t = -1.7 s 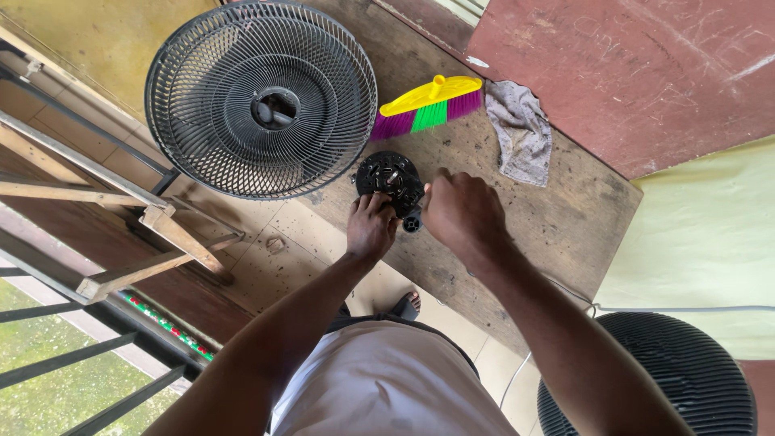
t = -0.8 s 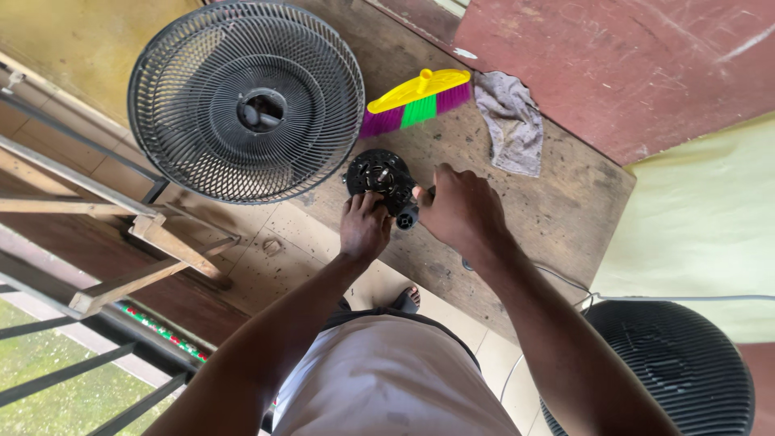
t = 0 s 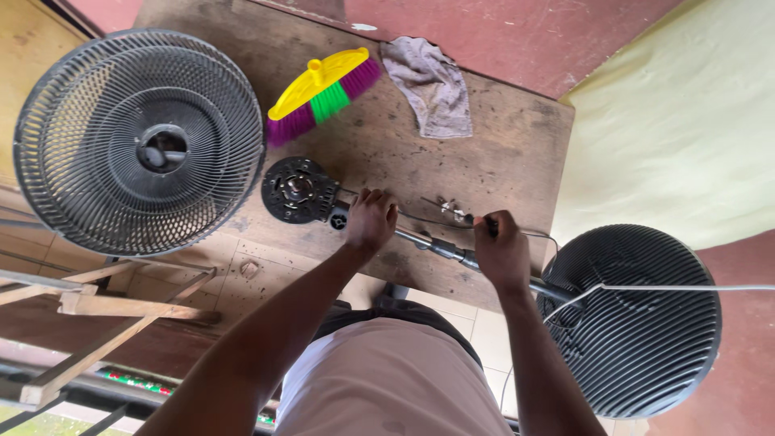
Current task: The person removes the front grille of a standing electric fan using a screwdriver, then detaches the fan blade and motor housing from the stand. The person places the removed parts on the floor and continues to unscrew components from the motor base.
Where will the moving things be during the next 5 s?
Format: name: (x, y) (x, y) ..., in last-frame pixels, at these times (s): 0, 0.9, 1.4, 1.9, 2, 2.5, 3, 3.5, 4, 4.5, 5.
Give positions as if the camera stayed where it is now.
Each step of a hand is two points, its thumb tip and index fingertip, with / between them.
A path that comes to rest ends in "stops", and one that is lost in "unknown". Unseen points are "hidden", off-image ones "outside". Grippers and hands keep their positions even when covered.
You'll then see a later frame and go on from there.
black-handled screwdriver: (446, 223) (471, 220) (438, 166) (345, 175) (337, 173) (313, 172) (304, 172) (289, 166) (275, 164) (263, 169) (261, 171)
left hand: (394, 209)/(392, 204) (411, 201)/(408, 204) (395, 177)/(393, 177) (277, 175)/(278, 172) (260, 174)/(257, 166) (263, 187)/(261, 177) (260, 193)/(259, 165) (267, 191)/(251, 166) (268, 190)/(251, 167) (272, 191)/(257, 168) (272, 190)/(259, 169)
right hand: (477, 218)/(486, 223) (498, 227)/(501, 231) (490, 186)/(486, 184) (388, 173)/(387, 171) (382, 173)/(380, 171) (352, 169)/(352, 168) (338, 167)/(340, 166) (311, 165)/(315, 154) (289, 157)/(297, 145) (286, 167)/(277, 150) (283, 168)/(273, 152)

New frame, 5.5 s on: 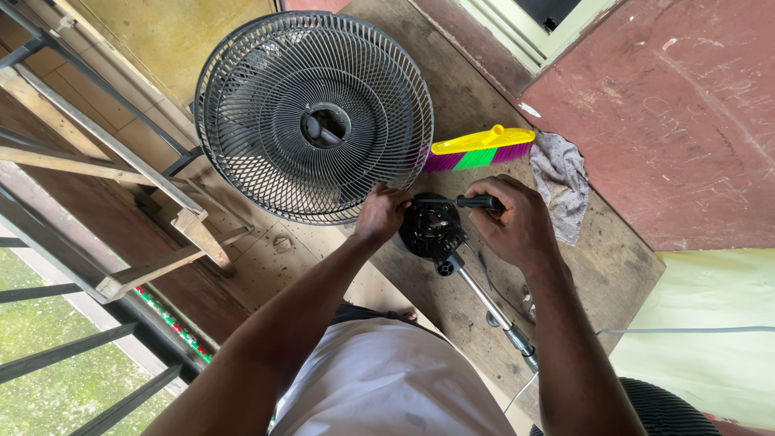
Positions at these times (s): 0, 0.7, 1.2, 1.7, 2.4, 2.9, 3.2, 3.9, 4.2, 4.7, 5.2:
left hand: (409, 201)/(410, 199) (408, 207)/(408, 199) (410, 208)/(409, 201) (409, 208)/(410, 202) (405, 201)/(409, 203) (408, 210)/(407, 200) (410, 210)/(407, 203) (412, 215)/(411, 206) stops
right hand: (475, 212)/(471, 192) (477, 213)/(474, 196) (473, 209)/(470, 194) (463, 207)/(457, 188) (459, 205)/(458, 184) (448, 188)/(470, 183) (456, 191)/(473, 184) (447, 191)/(468, 193) (457, 190)/(476, 189) stops

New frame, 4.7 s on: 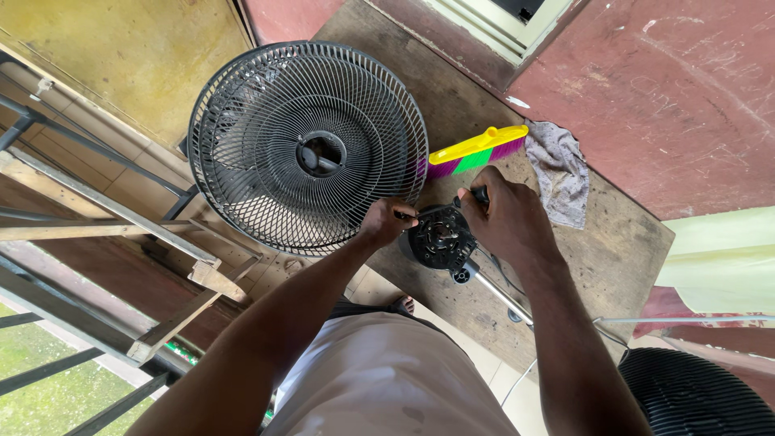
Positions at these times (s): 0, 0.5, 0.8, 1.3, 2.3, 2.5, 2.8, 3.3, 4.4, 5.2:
black-handled screwdriver: (452, 205) (452, 205) (451, 207) (448, 204) (447, 204) (449, 202) (448, 203) (437, 203) stops
right hand: (461, 195)/(479, 190) (461, 197)/(479, 193) (460, 197)/(478, 193) (454, 194)/(474, 189) (453, 193)/(471, 187) (457, 191)/(475, 185) (456, 192)/(474, 184) (436, 189)/(461, 177) (434, 188)/(448, 170) (437, 179)/(465, 139)

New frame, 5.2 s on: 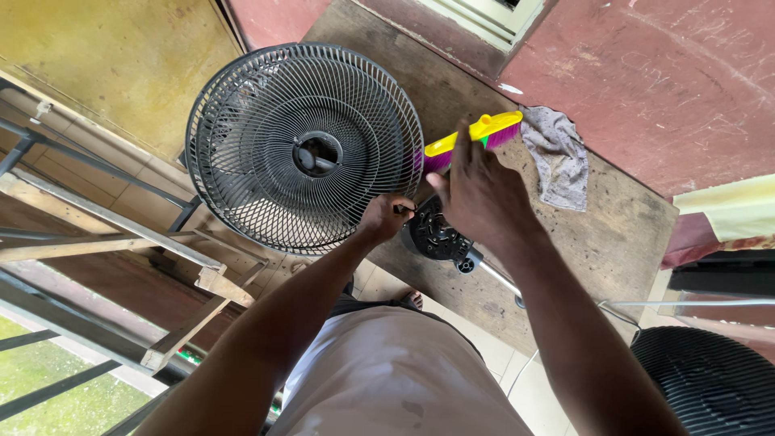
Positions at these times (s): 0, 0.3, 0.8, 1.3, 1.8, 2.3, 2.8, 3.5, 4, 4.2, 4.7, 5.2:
right hand: (429, 172)/(453, 129) (433, 175)/(451, 130) (428, 182)/(452, 168) (429, 178)/(443, 124) (427, 175)/(450, 146) (420, 175)/(446, 168) (434, 179)/(462, 172) (428, 184)/(437, 173) (431, 198)/(445, 194) (437, 194)/(446, 193) (441, 205)/(430, 196) (422, 190)/(434, 188)

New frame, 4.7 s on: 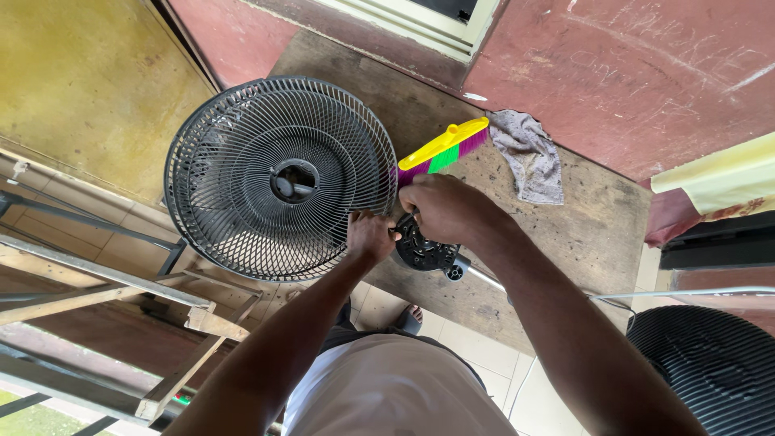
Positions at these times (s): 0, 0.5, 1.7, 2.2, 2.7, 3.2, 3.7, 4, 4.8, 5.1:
black-handled screwdriver: (408, 218) (403, 215) (408, 211) (400, 218) (409, 146) (395, 150) (392, 146) (432, 156) (582, 175) (561, 176)
black fan grille with open center hole: (285, 179) (285, 179) (285, 179) (285, 179) (285, 179) (279, 178) (270, 167) (280, 134) (438, 162) (433, 167)
left hand: (400, 237)/(393, 229) (400, 236)/(392, 230) (396, 236)/(386, 229) (395, 236)/(386, 228) (332, 221)/(331, 217) (224, 244)/(190, 254) (196, 240)/(194, 243) (201, 228)/(198, 229) (316, 246)/(307, 238) (312, 239)/(305, 234)
right hand: (428, 222)/(416, 214) (408, 209)/(420, 206) (417, 208)/(417, 203) (411, 212)/(427, 205) (428, 193)/(428, 187) (389, 171)/(402, 178) (387, 183)/(393, 179) (409, 176)/(421, 171) (520, 211)/(539, 205) (513, 202)/(525, 200)

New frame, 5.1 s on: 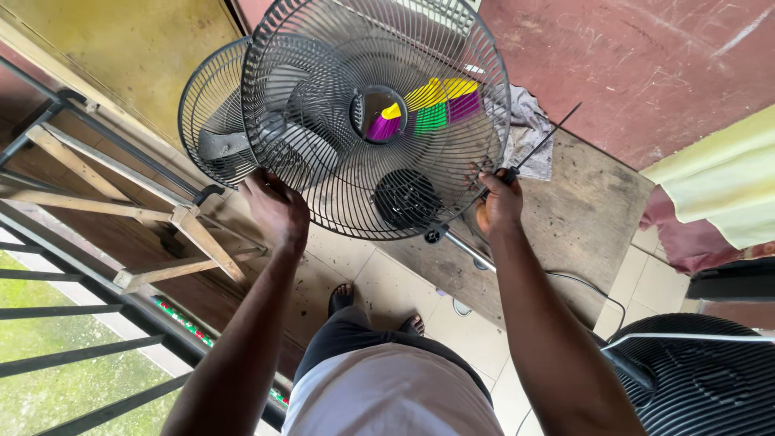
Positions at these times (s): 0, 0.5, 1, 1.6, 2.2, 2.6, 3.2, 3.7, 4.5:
black-handled screwdriver: (534, 150) (532, 151) (572, 173) (586, 224) (566, 239) (558, 237) (554, 254) (554, 266) (572, 282)
black fan grille with open center hole: (378, 113) (373, 109) (404, 123) (421, 172) (412, 197) (409, 204) (410, 211) (406, 212) (395, 218)
left hand: (272, 180)/(268, 175) (264, 165)/(264, 168) (298, 188)/(289, 188) (296, 218)/(297, 239) (299, 243)/(301, 265) (302, 252)/(304, 271) (386, 236)/(371, 210) (387, 203)/(379, 195) (401, 193)/(393, 201)
right hand: (484, 175)/(497, 173) (480, 173)/(493, 177) (522, 186)/(531, 183) (532, 240)/(541, 237) (518, 256)/(517, 243) (515, 254)/(515, 246) (513, 263)/(518, 262) (514, 272)/(519, 269) (524, 279)/(524, 273)

